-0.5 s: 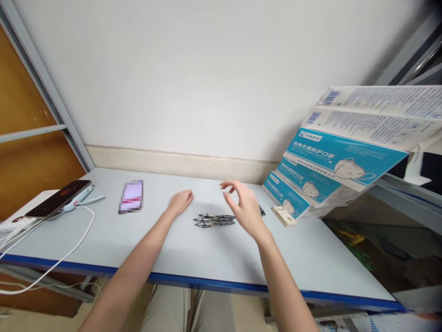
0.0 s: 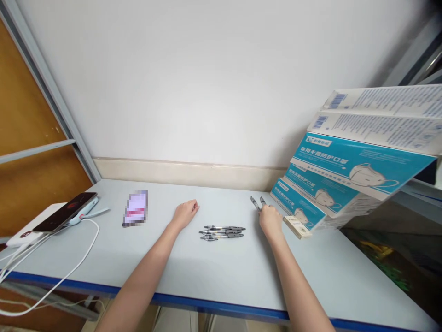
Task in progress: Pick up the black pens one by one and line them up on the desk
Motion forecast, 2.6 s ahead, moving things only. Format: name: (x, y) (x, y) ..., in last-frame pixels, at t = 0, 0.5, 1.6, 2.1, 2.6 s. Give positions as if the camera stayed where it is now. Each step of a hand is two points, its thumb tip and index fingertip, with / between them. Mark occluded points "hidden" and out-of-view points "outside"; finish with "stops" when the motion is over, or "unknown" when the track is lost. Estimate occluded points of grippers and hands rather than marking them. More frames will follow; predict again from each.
black pen with clear barrel: (258, 207) (211, 203) (213, 206) (215, 205) (218, 208)
left hand: (199, 206)/(198, 208) (203, 205)/(205, 199) (207, 207)/(204, 207) (205, 206)/(205, 211) (206, 208)/(206, 211)
right hand: (263, 211)/(260, 209) (217, 203)/(213, 204) (219, 206)/(217, 212) (221, 206)/(218, 205) (222, 208)/(220, 207)

